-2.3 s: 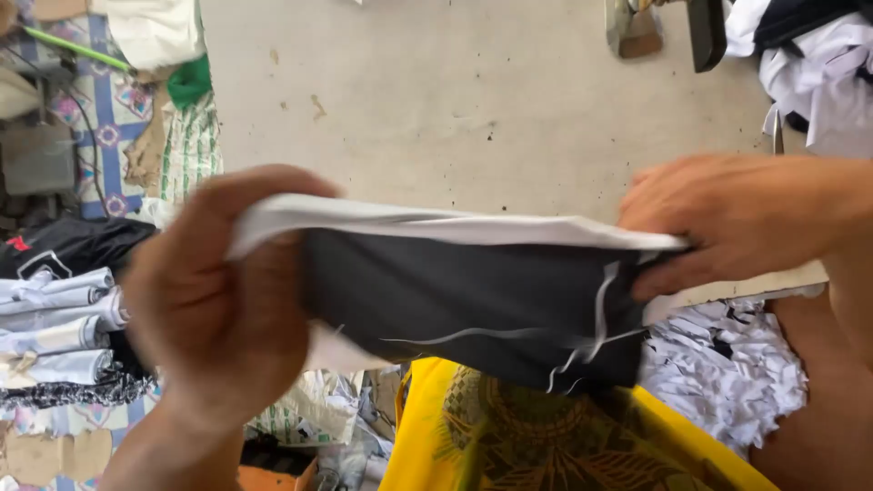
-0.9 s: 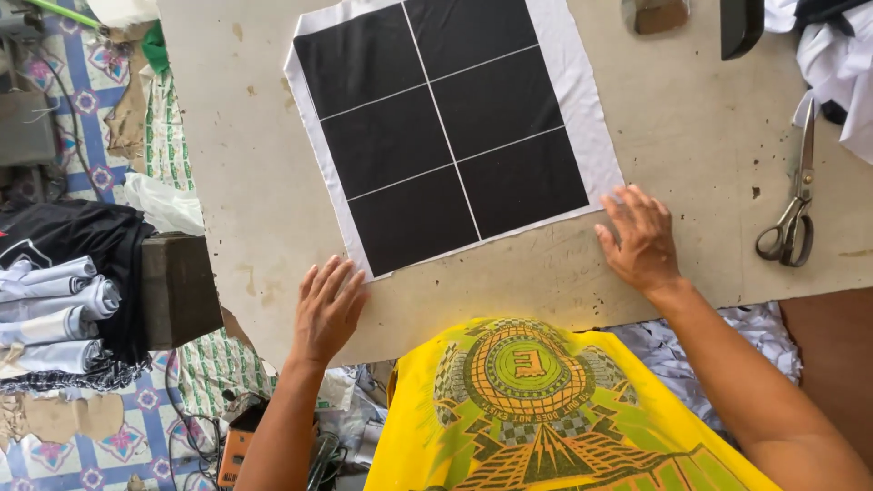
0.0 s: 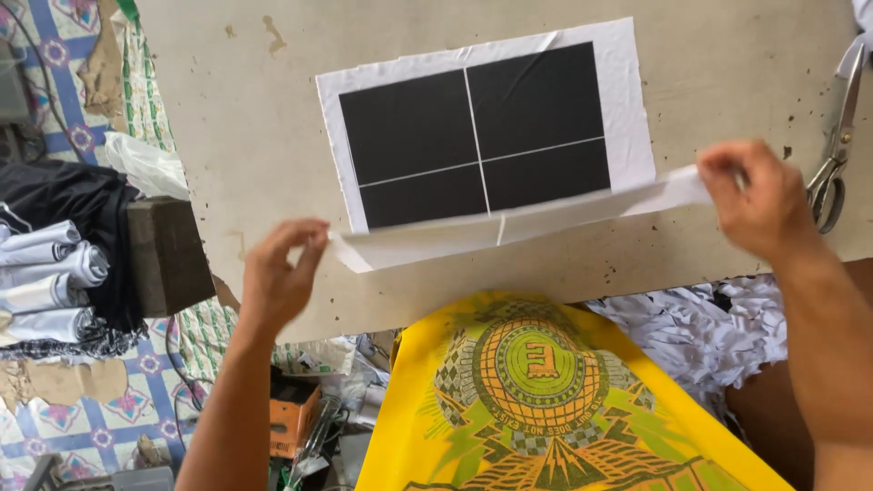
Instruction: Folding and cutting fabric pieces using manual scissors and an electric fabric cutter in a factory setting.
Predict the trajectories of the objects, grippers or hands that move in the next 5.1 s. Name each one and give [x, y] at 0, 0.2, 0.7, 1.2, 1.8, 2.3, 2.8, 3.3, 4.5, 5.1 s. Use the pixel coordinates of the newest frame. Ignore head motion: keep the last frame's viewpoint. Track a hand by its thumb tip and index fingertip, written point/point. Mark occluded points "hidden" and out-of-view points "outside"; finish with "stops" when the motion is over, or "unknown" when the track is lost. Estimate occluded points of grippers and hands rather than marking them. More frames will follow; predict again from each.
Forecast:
black-paneled white fabric: [484, 157] [487, 147] [483, 126] [482, 127] [481, 119] [481, 119] [481, 119] [481, 119] [472, 128] [469, 133]
large metal scissors: [836, 153] [836, 153] [836, 153] [836, 153] [836, 153] [836, 153] [839, 153] [622, 300] [477, 243] [479, 237]
left hand: [321, 240]/[327, 231] [326, 146]/[329, 151] [320, 123]/[321, 128] [319, 101]/[319, 110] [317, 90]/[321, 81] [412, 193]/[401, 174] [367, 219]/[357, 200] [445, 216]/[443, 198] [462, 205]/[468, 204] [463, 204]/[468, 202]
right hand: [707, 170]/[714, 159] [658, 77]/[653, 74] [648, 41]/[643, 35] [624, 30]/[623, 28] [645, 43]/[657, 29] [674, 187]/[679, 170] [807, 212]/[826, 190] [635, 331]/[623, 326] [482, 283]/[498, 291] [485, 284]/[502, 292]

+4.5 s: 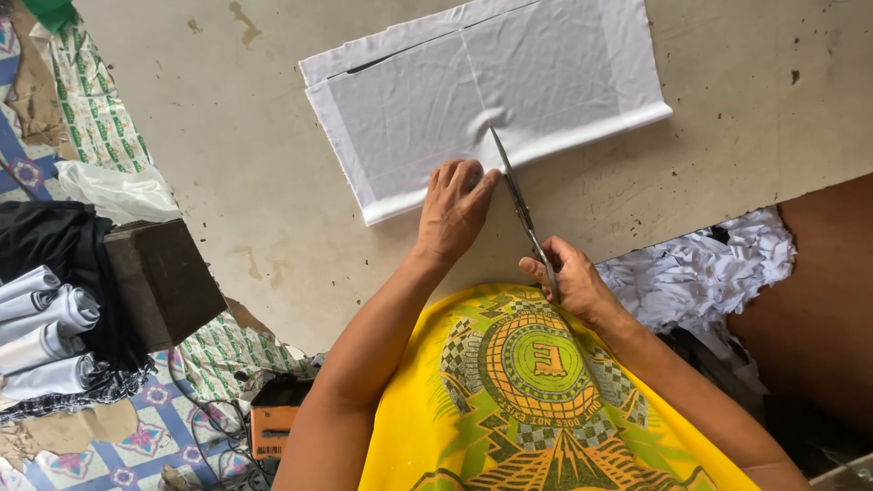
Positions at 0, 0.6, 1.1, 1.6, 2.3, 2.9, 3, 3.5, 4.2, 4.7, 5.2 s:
black-paneled white fabric: [484, 98] [482, 105] [481, 99] [480, 97] [480, 96] [481, 80] [488, 82] [575, 52] [580, 82] [591, 116] [585, 145]
large metal scissors: [527, 221] [527, 218] [510, 175] [504, 156] [495, 124] [488, 99] [490, 87] [690, 89] [743, 142] [784, 28] [784, 31]
left hand: [486, 183]/[492, 181] [485, 181]/[491, 179] [486, 181]/[492, 177] [486, 182]/[492, 177] [483, 179]/[490, 175] [487, 179]/[488, 173] [489, 185]/[490, 171] [409, 133]/[409, 104] [574, 174]/[592, 101] [606, 170]/[588, 115] [481, 135]/[483, 121]
right hand: [519, 260]/[534, 265] [520, 260]/[538, 265] [504, 215]/[523, 227] [497, 199]/[518, 211] [488, 164]/[503, 173] [478, 130]/[499, 144] [486, 110]/[505, 131] [670, 128]/[699, 136] [736, 189]/[756, 192] [789, 84]/[802, 55] [650, 95]/[642, 91]

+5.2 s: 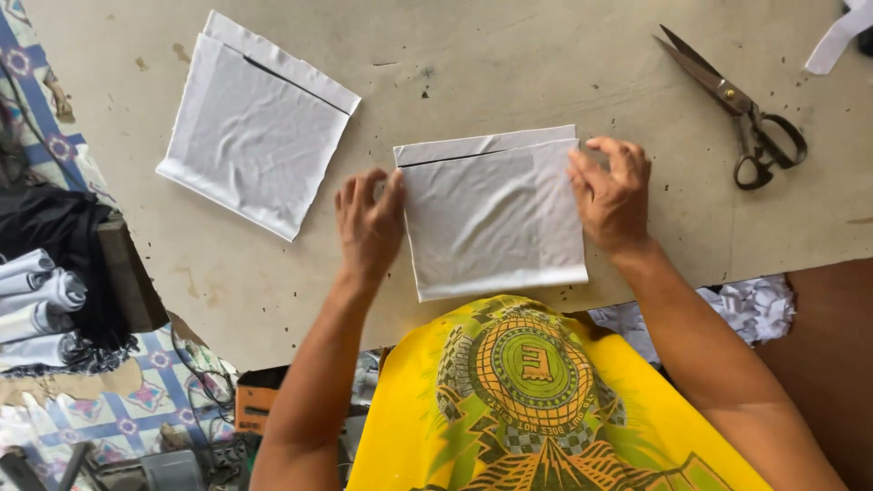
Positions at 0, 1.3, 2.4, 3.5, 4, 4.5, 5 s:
black-paneled white fabric: [491, 214] [479, 211] [490, 196] [489, 183] [490, 177] [453, 149] [467, 195]
left hand: [399, 188]/[401, 175] [402, 171]/[405, 173] [402, 154]/[405, 149] [409, 134]/[406, 136] [484, 177]/[464, 152] [500, 193]/[483, 129] [496, 159]/[480, 117]
right hand: [575, 164]/[571, 157] [577, 214]/[584, 220] [579, 153]/[582, 135] [584, 148]/[583, 125] [587, 150]/[574, 131] [726, 178]/[753, 153] [702, 179]/[700, 160]

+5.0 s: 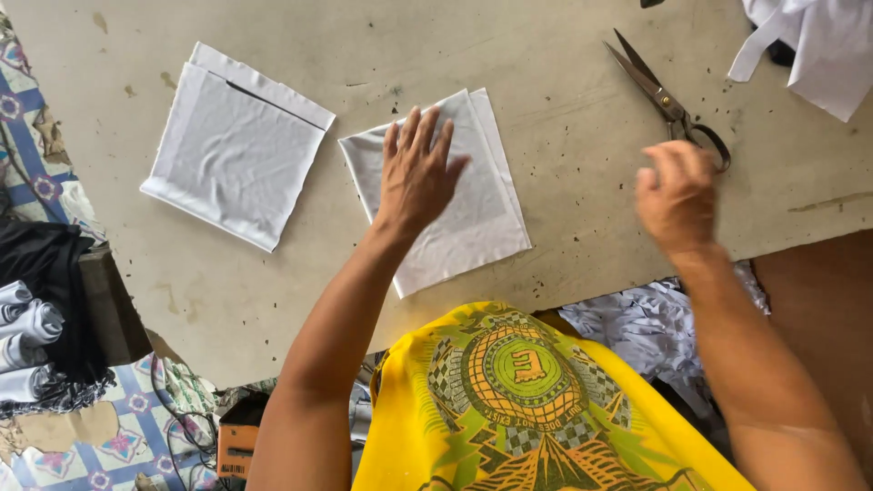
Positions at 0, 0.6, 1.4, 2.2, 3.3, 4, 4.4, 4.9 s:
black-paneled white fabric: [439, 191] [444, 200] [437, 197] [437, 189] [429, 162] [427, 163] [437, 177] [440, 185]
large metal scissors: [670, 106] [670, 106] [670, 106] [670, 106] [670, 106] [629, 222] [557, 317] [555, 290]
left hand: [466, 159]/[448, 121] [429, 124]/[429, 125] [432, 120]/[430, 97] [474, 163]/[466, 133] [478, 173]/[459, 111] [475, 210]/[460, 146] [494, 237]/[474, 164] [502, 242]/[479, 168]
right hand: [655, 169]/[651, 152] [484, 161]/[495, 158] [487, 151]/[492, 149] [493, 112]/[489, 105] [605, 195]/[612, 172] [639, 260]/[639, 233] [548, 385]/[561, 354] [546, 338]/[572, 332]

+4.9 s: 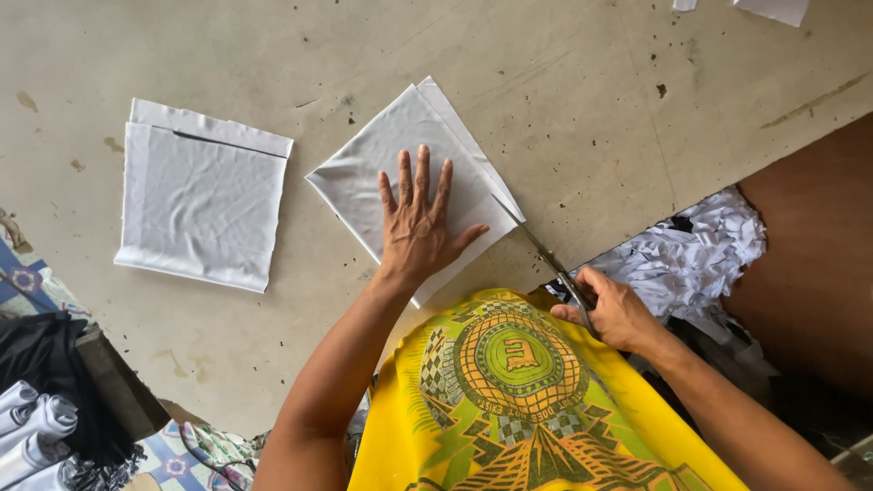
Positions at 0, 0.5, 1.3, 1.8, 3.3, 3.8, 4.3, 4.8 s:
black-paneled white fabric: [415, 188] [416, 191] [420, 199] [419, 200] [417, 205] [408, 177] [410, 163] [400, 169]
large metal scissors: [552, 263] [547, 260] [529, 239] [507, 209] [493, 150] [630, 76] [632, 86] [632, 86]
narrow white fabric strip: hidden hidden hidden hidden [484, 137] [605, 69] stops
left hand: [489, 229]/[449, 162] [491, 222]/[444, 153] [496, 231]/[438, 159] [494, 231]/[436, 161] [493, 237]/[437, 162] [474, 263]/[456, 251] [475, 238]/[468, 240] [462, 232]/[458, 228]
right hand: [555, 312]/[578, 299] [547, 314]/[575, 299] [519, 289]/[556, 279] [499, 256]/[535, 251] [486, 195]/[522, 184] [586, 155]/[602, 130] [499, 233]/[505, 220] [463, 241]/[460, 223]

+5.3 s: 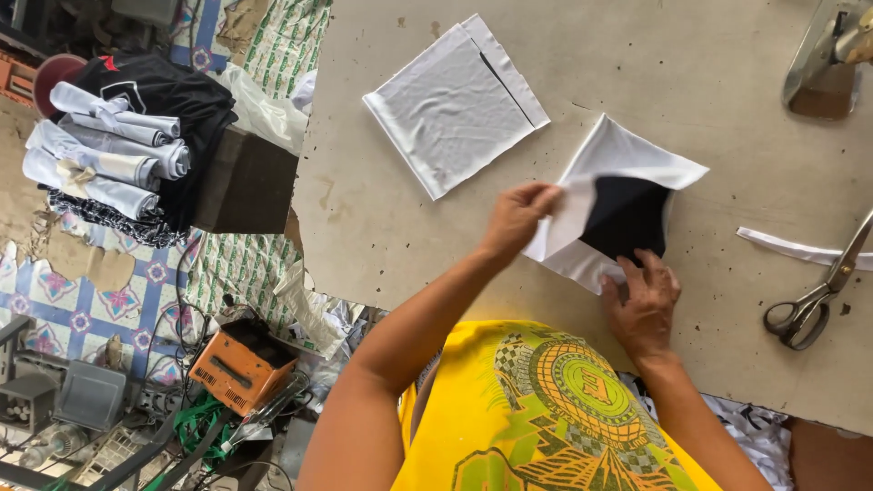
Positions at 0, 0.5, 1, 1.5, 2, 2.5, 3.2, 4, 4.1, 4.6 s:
black-paneled white fabric: [617, 207] [565, 227] [579, 226] [583, 230] [581, 229] [595, 234] [597, 231] [619, 222] stops
left hand: [558, 189]/[566, 190] [457, 252]/[452, 238] [505, 262]/[501, 225] [501, 225]/[515, 188] [502, 236]/[521, 156] [486, 243]/[476, 174] [509, 245]/[491, 176] [494, 215]/[518, 186] [495, 208]/[531, 184] [496, 205]/[529, 181]
right hand: [603, 278]/[622, 259] [654, 292]/[666, 276] [646, 254]/[657, 236] [576, 243]/[586, 217] [521, 250]/[532, 184] [587, 251]/[621, 208] [538, 233]/[557, 187] [565, 255]/[566, 236] [523, 275]/[521, 253] [513, 280]/[515, 254]

